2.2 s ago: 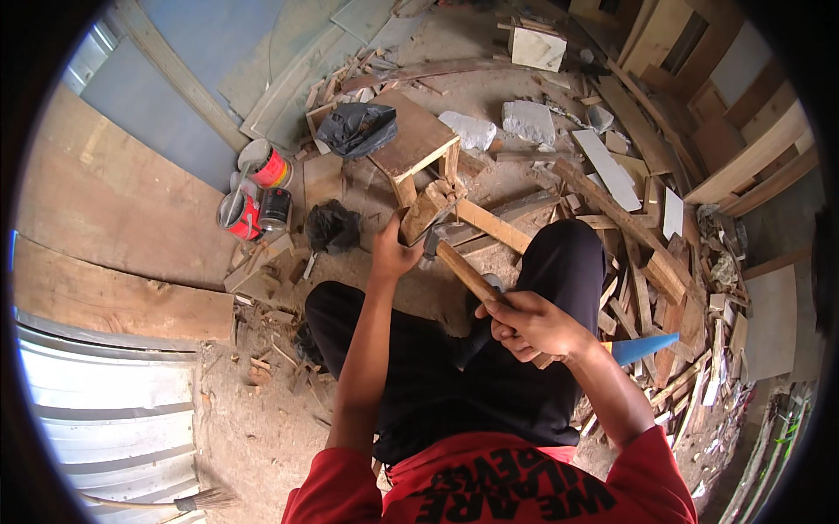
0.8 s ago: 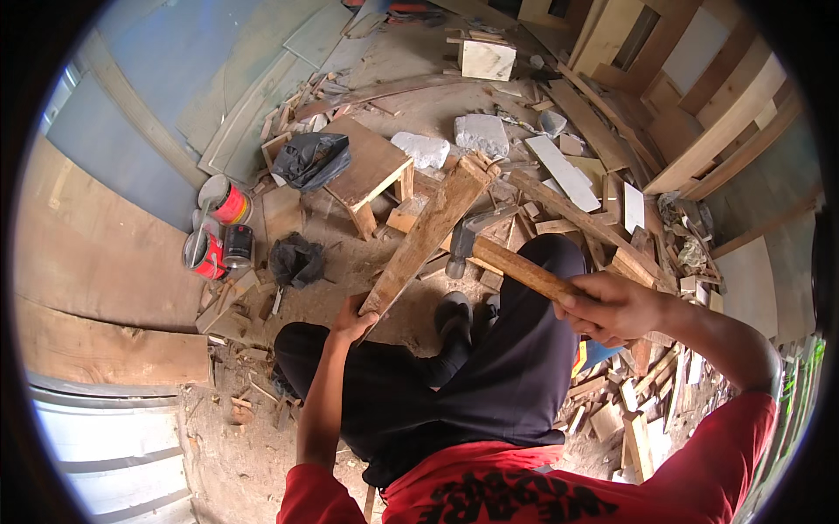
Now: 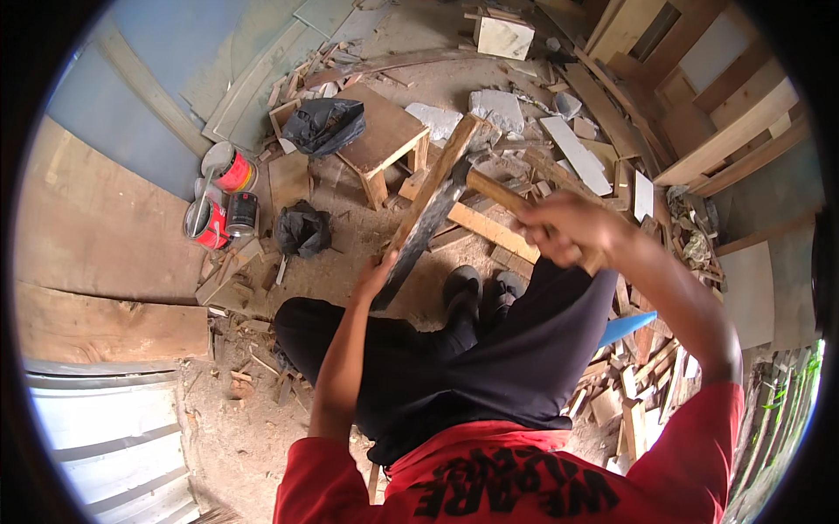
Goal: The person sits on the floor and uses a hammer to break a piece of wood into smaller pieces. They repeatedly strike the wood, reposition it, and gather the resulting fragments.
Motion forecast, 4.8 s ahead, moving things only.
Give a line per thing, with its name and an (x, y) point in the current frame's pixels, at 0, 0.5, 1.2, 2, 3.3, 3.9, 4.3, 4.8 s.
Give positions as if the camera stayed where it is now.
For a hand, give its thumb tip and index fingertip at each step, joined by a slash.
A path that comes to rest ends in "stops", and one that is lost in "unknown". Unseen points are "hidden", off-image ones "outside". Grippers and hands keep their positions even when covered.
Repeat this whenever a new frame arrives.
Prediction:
claw hammer with wooden handle: (509, 199) (481, 156) (482, 171) (479, 170) (493, 181) (480, 180) (492, 188) (476, 221)
weathered wooden beam with a dark side: (427, 212) (447, 226) stops
left hand: (393, 253)/(389, 261) (420, 251)/(407, 265) (413, 139)/(400, 150) (449, 144)/(483, 162) (477, 167)/(484, 188) (441, 177)/(440, 166) (506, 200)/(496, 197) (486, 222)/(480, 218)
right hand: (520, 212)/(525, 234) (478, 127)/(474, 138) (487, 121)/(474, 133) (495, 131)/(497, 153) (539, 77)/(516, 80) (480, 181)/(487, 195) (477, 186)/(486, 188) (459, 225)/(465, 235)

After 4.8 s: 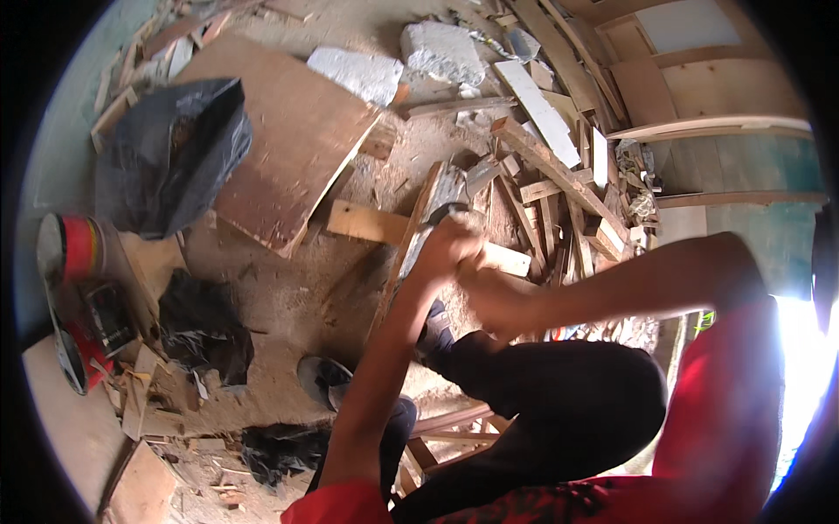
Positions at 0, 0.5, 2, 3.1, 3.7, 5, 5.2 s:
claw hammer with wooden handle: (469, 265) (488, 242) (465, 245) (683, 430) (629, 389) (636, 424) (596, 427)
weathered wooden beam with a dark side: (412, 255) (412, 255) (433, 203) (624, 506) (538, 488) (543, 475) (529, 458)
left hand: (479, 258)/(471, 253) (438, 195)/(420, 165) (447, 203)/(410, 180) (608, 442)/(608, 475) (551, 438)/(537, 413) (555, 424)/(512, 480) (547, 406)/(488, 447)
right hand: (450, 279)/(461, 293) (501, 278)/(507, 272) (461, 273)/(464, 280) (622, 492)/(630, 437) (598, 433)/(594, 409) (616, 455)/(628, 441) (591, 454)/(601, 438)

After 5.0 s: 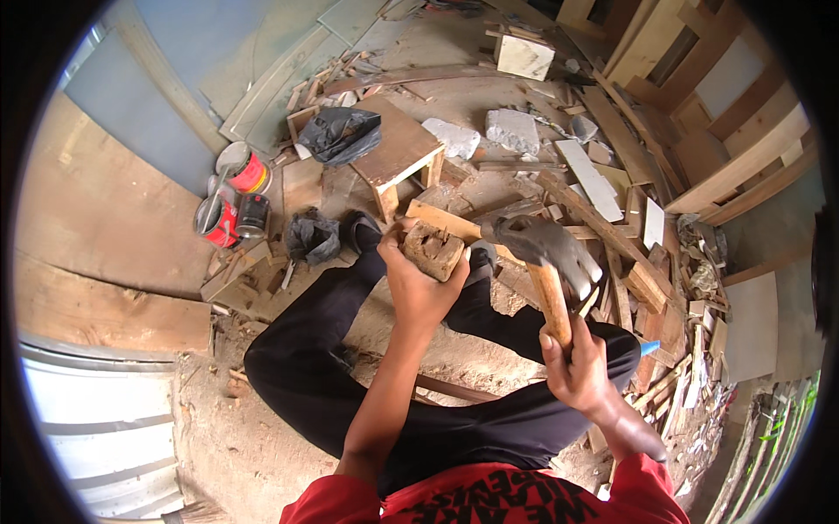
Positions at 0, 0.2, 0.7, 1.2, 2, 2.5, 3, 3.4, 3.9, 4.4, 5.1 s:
claw hammer with wooden handle: (552, 295) (509, 285) (564, 269) (541, 238) (468, 245) (464, 247) (475, 246) (487, 246) (445, 231) (455, 239) (507, 260)
weathered wooden beam with a dark side: (434, 255) (432, 249) (452, 247) (437, 264) (375, 286) (398, 291) (397, 291) (404, 288) (379, 275) (381, 286) (308, 279)
left hand: (465, 253)/(407, 224) (464, 246)/(408, 220) (469, 248)/(426, 224) (465, 283)/(441, 227) (397, 310)/(364, 256) (425, 326)/(399, 267) (376, 265)/(412, 262) (428, 321)/(404, 259) (404, 305)/(383, 251) (394, 315)/(372, 250) (210, 301)/(215, 256)
right hand: (540, 340)/(555, 329) (516, 337)/(528, 322) (542, 319)/(556, 306) (500, 297)/(519, 290) (429, 297)/(448, 281) (436, 291)/(449, 275) (434, 292)/(458, 271) (446, 291)/(466, 273) (407, 283)/(433, 263) (421, 285)/(437, 274) (504, 279)/(510, 271)

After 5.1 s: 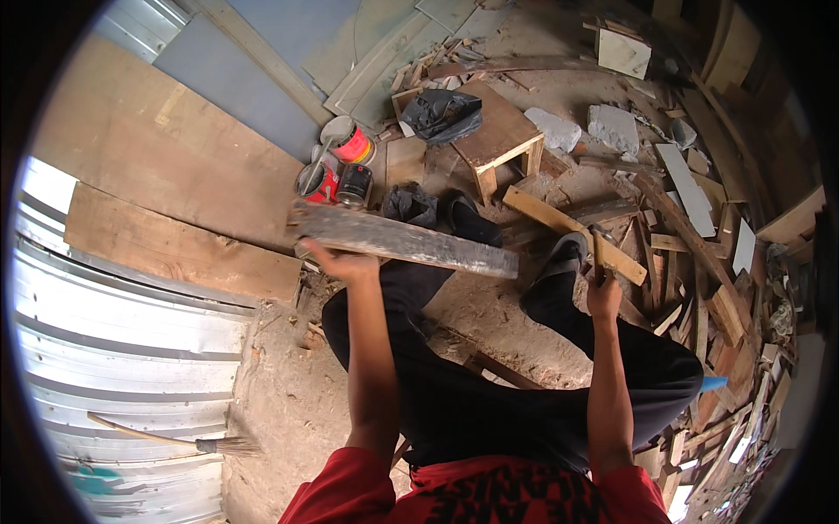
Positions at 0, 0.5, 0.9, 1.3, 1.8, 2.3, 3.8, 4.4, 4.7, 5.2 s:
claw hammer with wooden handle: (599, 259) (582, 291) stops
weathered wooden beam with a dark side: (400, 240) (461, 258) (459, 257) (483, 250) (537, 223) (509, 217) (490, 242) (519, 231) (512, 224) (513, 226)
light yellow wooden beam: (574, 232) (574, 232) (574, 232) (574, 232) (574, 232) (574, 232) (535, 239) (546, 233) (539, 224) (542, 226)
left hand: (302, 244)/(314, 208) (323, 272)/(348, 229) (324, 271)/(349, 230) (354, 231)/(382, 208) (521, 263)/(495, 196) (529, 239)/(517, 213) (504, 256)/(479, 209) (548, 256)/(528, 205) (538, 248)/(521, 201) (537, 251)/(523, 202)
right hand: (593, 277)/(600, 270) (575, 259)/(565, 257) (580, 265)/(582, 250) (548, 321)/(600, 266) (546, 261)/(564, 190) (589, 213)/(599, 207) (540, 277)/(524, 219) (540, 271)/(541, 221) (535, 264)/(540, 214) (534, 276)/(532, 208)

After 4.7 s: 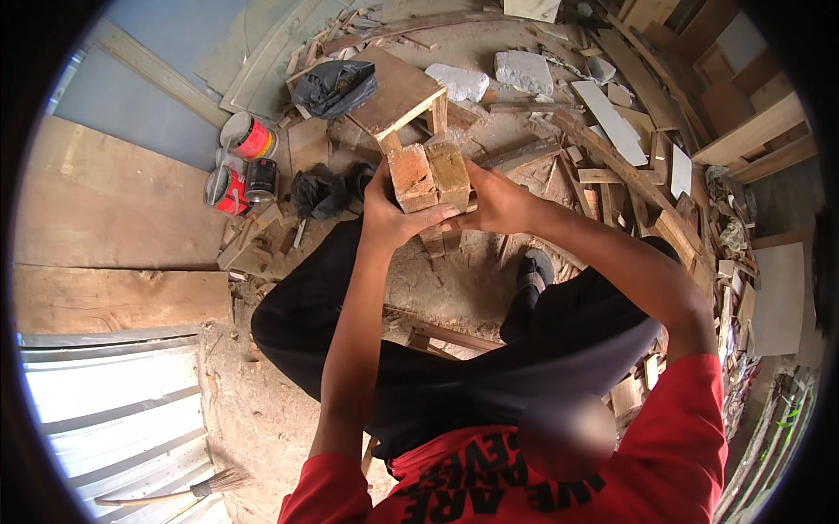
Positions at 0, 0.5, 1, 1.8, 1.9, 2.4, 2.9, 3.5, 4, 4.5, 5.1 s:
weathered wooden beam with a dark side: (416, 187) (417, 189) (432, 183) (438, 240) (437, 239) (432, 200) (430, 197) (429, 187) (404, 187) (409, 193) (410, 195)
light yellow wooden beam: (450, 181) (452, 182) (467, 181) (459, 236) (459, 231) (464, 202) (465, 202) (462, 179) (440, 184) (444, 185) (445, 188)
left hand: (450, 207)/(423, 160) (449, 210)/(424, 161) (464, 202)/(439, 154) (464, 200)/(427, 140) (473, 203)/(437, 144) (468, 213)/(436, 164) (467, 222)/(432, 169) (465, 209)/(441, 164) (452, 215)/(435, 175) (457, 216)/(441, 181) (456, 223)/(428, 174)
right hand: (452, 224)/(447, 170) (452, 238)/(437, 165) (453, 144)/(446, 128) (386, 203)/(385, 121) (391, 195)/(386, 122) (391, 140)/(404, 152) (361, 135)/(363, 86) (489, 135)/(497, 133) (443, 244)/(437, 201) stops

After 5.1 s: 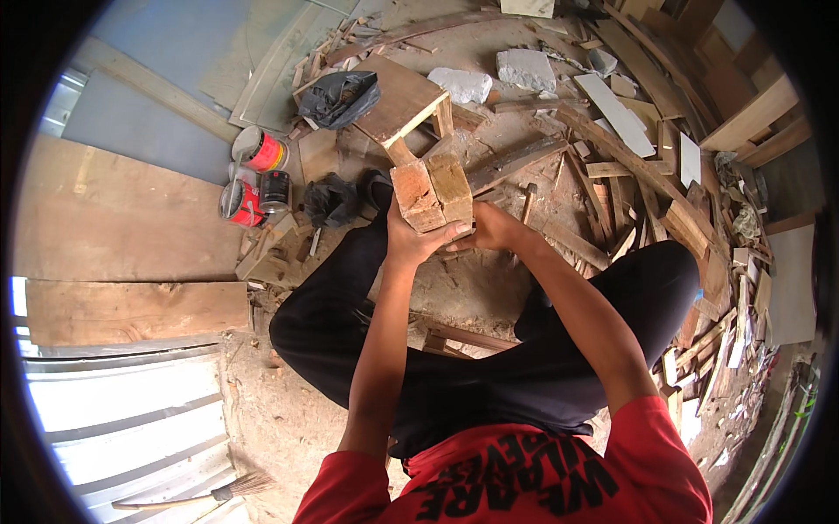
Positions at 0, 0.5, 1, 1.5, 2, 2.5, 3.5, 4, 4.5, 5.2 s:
weathered wooden beam with a dark side: (417, 200) (348, 212) (336, 229) (383, 220) (376, 220) (393, 169) (366, 202) (426, 201) (446, 212) (451, 224)
light yellow wooden beam: (451, 191) (377, 189) (335, 201) (374, 192) (374, 193) (389, 190) (359, 173) (457, 180) (480, 200) (486, 214)
left hand: (462, 225)/(432, 179) (379, 209)/(348, 172) (251, 207)/(261, 185) (247, 246)/(255, 221) (255, 254)/(257, 222) (283, 230)/(302, 201) (244, 198)/(251, 171) (467, 225)/(441, 181) (476, 249)/(460, 194) (476, 262)/(462, 199)
right hand: (453, 250)/(443, 208) (423, 254)/(420, 205) (458, 250)/(440, 192) (552, 106)/(514, 126) (488, 148)/(500, 138) (466, 180)/(498, 113) (516, 161)/(504, 179) (454, 211)/(450, 138) (478, 236)/(473, 168) (482, 251)/(477, 185)

